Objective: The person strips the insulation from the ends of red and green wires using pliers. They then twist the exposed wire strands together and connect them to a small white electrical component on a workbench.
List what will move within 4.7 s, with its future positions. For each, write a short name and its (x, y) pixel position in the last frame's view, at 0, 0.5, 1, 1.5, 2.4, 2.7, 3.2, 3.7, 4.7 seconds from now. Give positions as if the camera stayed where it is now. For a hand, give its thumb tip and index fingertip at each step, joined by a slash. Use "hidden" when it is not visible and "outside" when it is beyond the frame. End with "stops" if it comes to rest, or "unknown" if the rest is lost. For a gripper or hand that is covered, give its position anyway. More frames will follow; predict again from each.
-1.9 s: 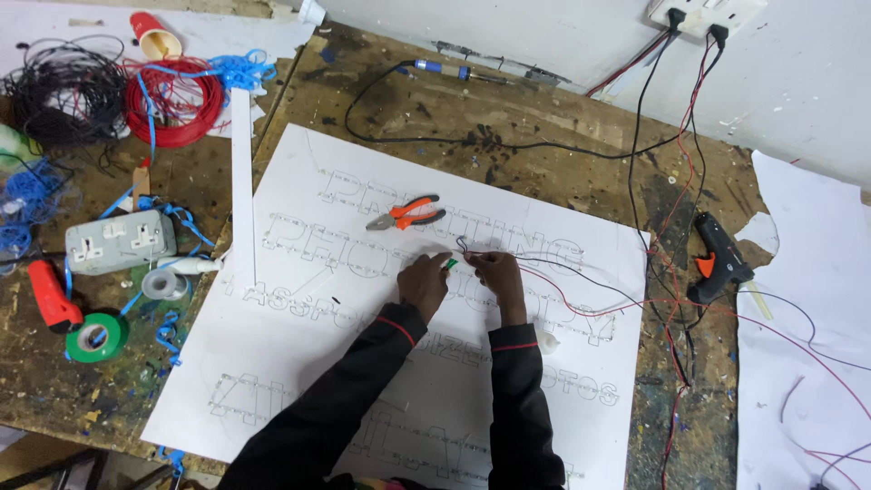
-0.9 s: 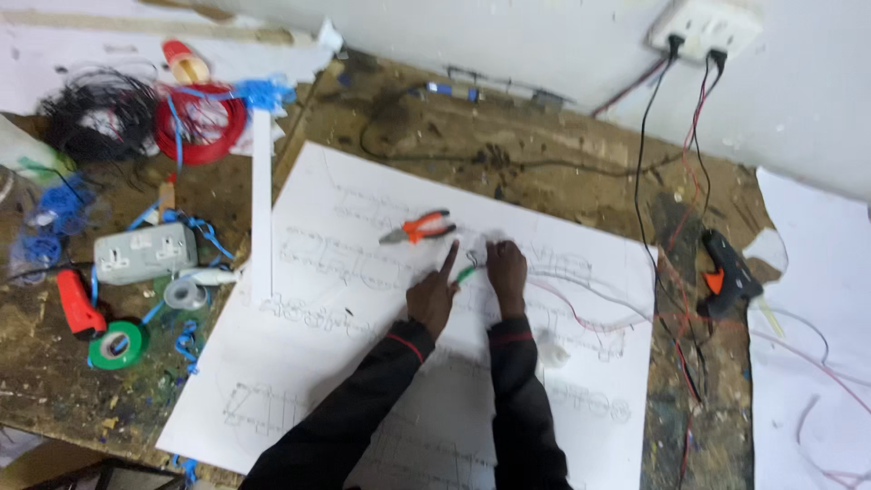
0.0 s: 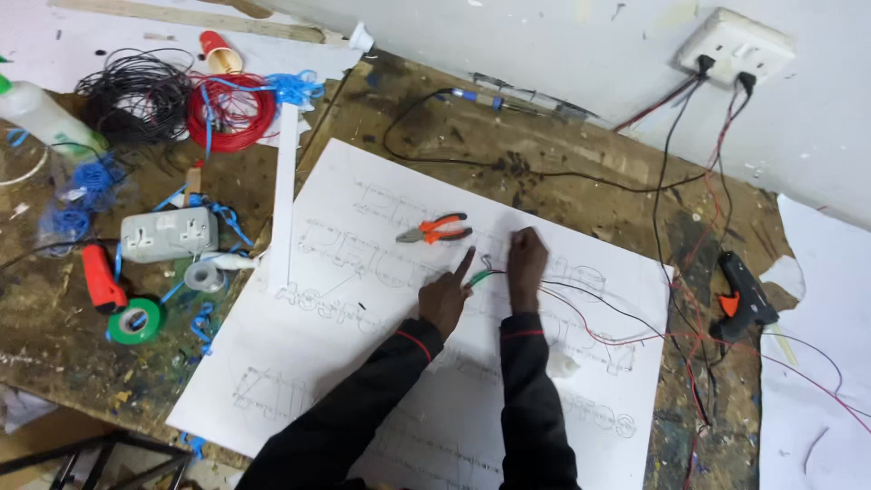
red and black wire pair: (565, 291) (565, 291) (565, 291) (565, 291) (579, 287) (583, 287) (580, 284) (576, 280) (586, 284)
small white strip piece: hidden hidden (347, 285) (505, 262) (505, 274) stops
left hand: (471, 289)/(472, 248) (466, 283)/(461, 260) (476, 287)/(469, 249) (475, 289)/(472, 250) (479, 287)/(480, 270) stops
right hand: (519, 233)/(519, 240) (449, 257)/(446, 243) (355, 292)/(358, 276) (500, 260)/(502, 255) (494, 274)/(497, 274) (493, 273)/(496, 274) (495, 277)/(498, 273) (499, 280)/(506, 278) (497, 279)/(511, 289)

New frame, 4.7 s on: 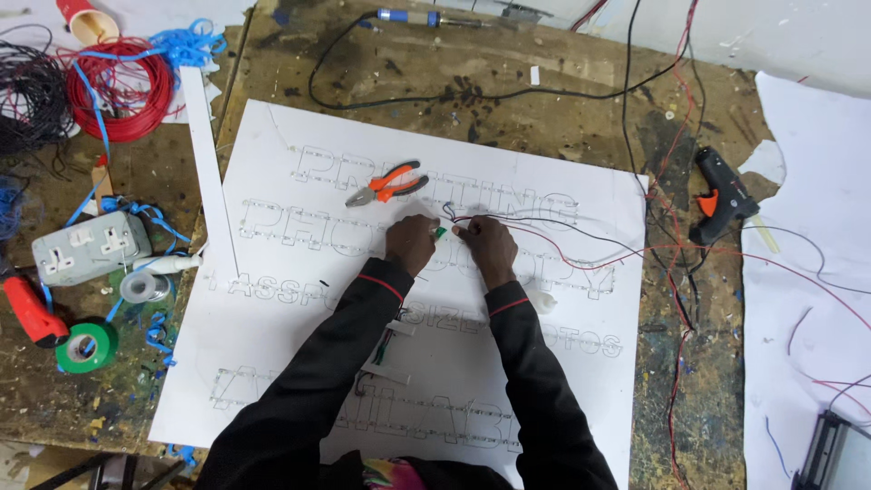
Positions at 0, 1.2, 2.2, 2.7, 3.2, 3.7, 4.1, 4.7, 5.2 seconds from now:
left hand: (435, 236)/(438, 227) (453, 208)/(449, 205) (433, 209)/(422, 190) (433, 206)/(432, 201) (435, 215)/(432, 214) (429, 208)/(426, 211) (429, 207)/(422, 209) (433, 199)/(430, 195) (433, 211)/(422, 190)

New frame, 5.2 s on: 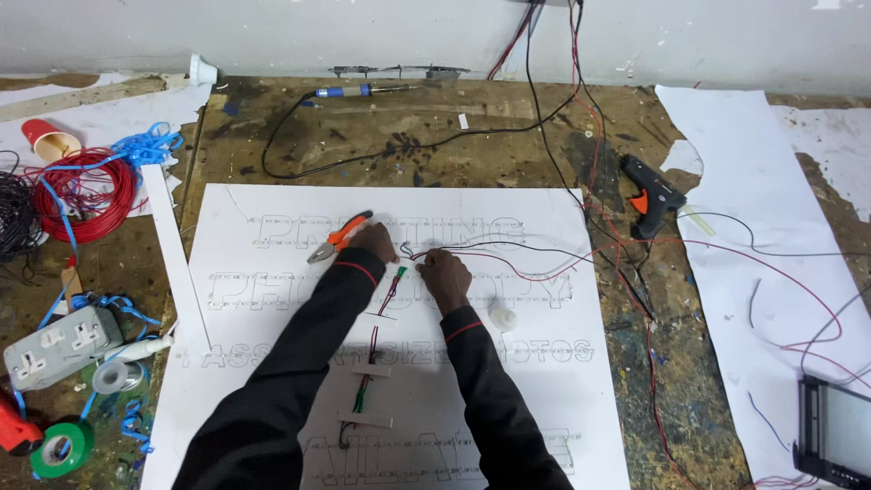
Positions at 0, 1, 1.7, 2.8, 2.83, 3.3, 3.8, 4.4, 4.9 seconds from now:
red and black wire pair: (497, 250) (474, 252) (476, 257) (485, 259) (486, 256) (492, 258) (493, 256) (478, 263) (484, 251)
left hand: (395, 257)/(382, 239) (437, 254)/(439, 255) (442, 283)/(446, 259) (445, 285)/(450, 263) (444, 280)/(449, 262) (443, 258)/(451, 257) (447, 264)/(453, 264) (458, 282)/(455, 267) (209, 334)/(179, 334)
right hand: (419, 268)/(427, 270) (497, 258)/(487, 251) (509, 262)/(503, 259) (530, 264)/(542, 264) (530, 263)/(541, 263) (534, 262)/(538, 258) (536, 259)/(538, 254) (503, 281)/(489, 263) (500, 308)/(491, 311)

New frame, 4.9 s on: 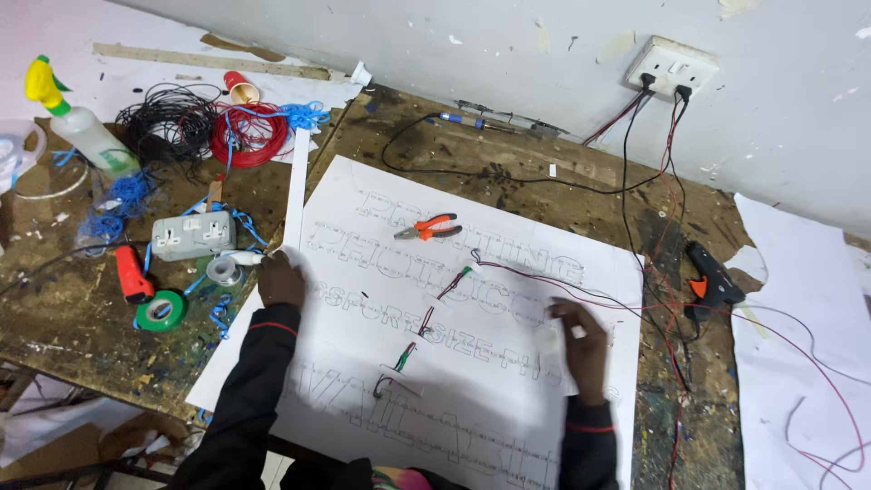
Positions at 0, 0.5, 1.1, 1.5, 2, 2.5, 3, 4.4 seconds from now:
long white strip: (295, 207) (315, 281) (76, 344) (43, 314) (6, 312) (49, 306) (61, 304) (51, 311)
red utility knife: (132, 274) (132, 274) (132, 274) (123, 263) (81, 348) (107, 355) (128, 351) (100, 363)
left hand: (301, 265)/(280, 255) (340, 358)/(353, 349) (166, 362)/(159, 369) (101, 332)/(109, 359) (27, 303)/(34, 294) (87, 306)/(71, 281) (109, 308)/(81, 280) (94, 309)/(72, 282)
right hand: (559, 309)/(552, 308) (369, 414)/(364, 407) (187, 373)/(200, 372) (111, 291)/(126, 264) (36, 361)/(61, 324) (88, 374)/(80, 347) (109, 371)/(97, 343) (81, 378)/(66, 347)

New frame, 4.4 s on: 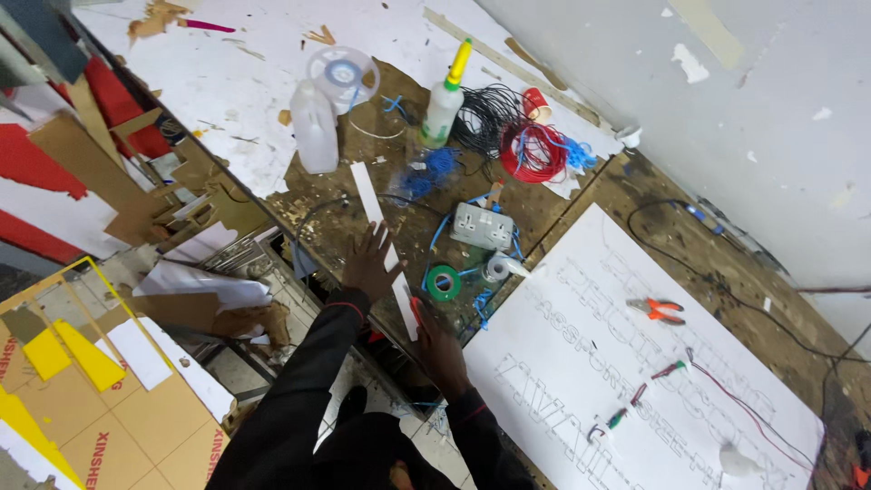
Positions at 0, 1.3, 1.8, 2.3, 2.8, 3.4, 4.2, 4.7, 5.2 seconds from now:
long white strip: (386, 252) (405, 257) (390, 243) (395, 254) (403, 259) (396, 245) (406, 261) (393, 249) (402, 265)
red utility knife: (418, 317) (427, 318) (413, 295) (426, 339) (425, 311) (410, 298) (440, 345) (433, 247) (433, 247)
left hand: (410, 263)/(393, 229) (399, 249)/(397, 229) (395, 248)/(394, 226) (392, 252)/(394, 230) (397, 254)/(395, 231) (395, 253)/(394, 232) (395, 252)/(398, 231) (371, 267)/(372, 258) (394, 281)/(396, 282)
right hand: (416, 328)/(412, 297) (430, 335)/(429, 300) (412, 308)/(407, 277) (428, 360)/(421, 324) (430, 327)/(426, 295) (411, 318)/(412, 283) (441, 360)/(442, 344) (398, 295)/(419, 293) (397, 288)/(398, 296)

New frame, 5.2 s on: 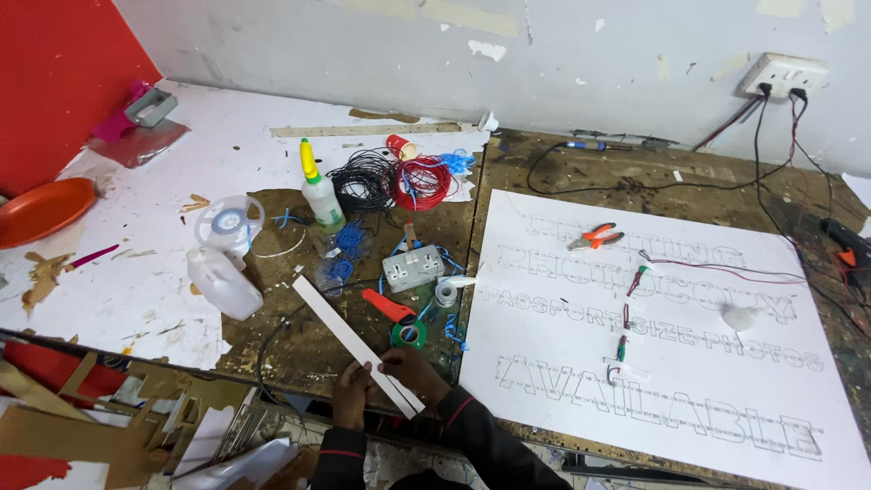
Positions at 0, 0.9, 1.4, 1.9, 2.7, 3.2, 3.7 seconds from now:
long white strip: (357, 346) (369, 337) (363, 336) (427, 328) hidden hidden hidden
short narrow white strip: (406, 395) (385, 349) (473, 340) (624, 334) (706, 303) (706, 279) (743, 287)
left hand: (369, 361)/(373, 361) (369, 344)/(373, 344) (369, 347)/(356, 370) (611, 344)/(607, 356) (705, 309)/(697, 309) (709, 288)/(701, 292) (745, 292)/(735, 294)
right hand: (376, 365)/(382, 371) (397, 352)/(397, 354) (479, 325)/(482, 332) (636, 328)/(654, 341) (806, 343)/(836, 338) (816, 317)/(816, 290) (762, 291)/(753, 290)

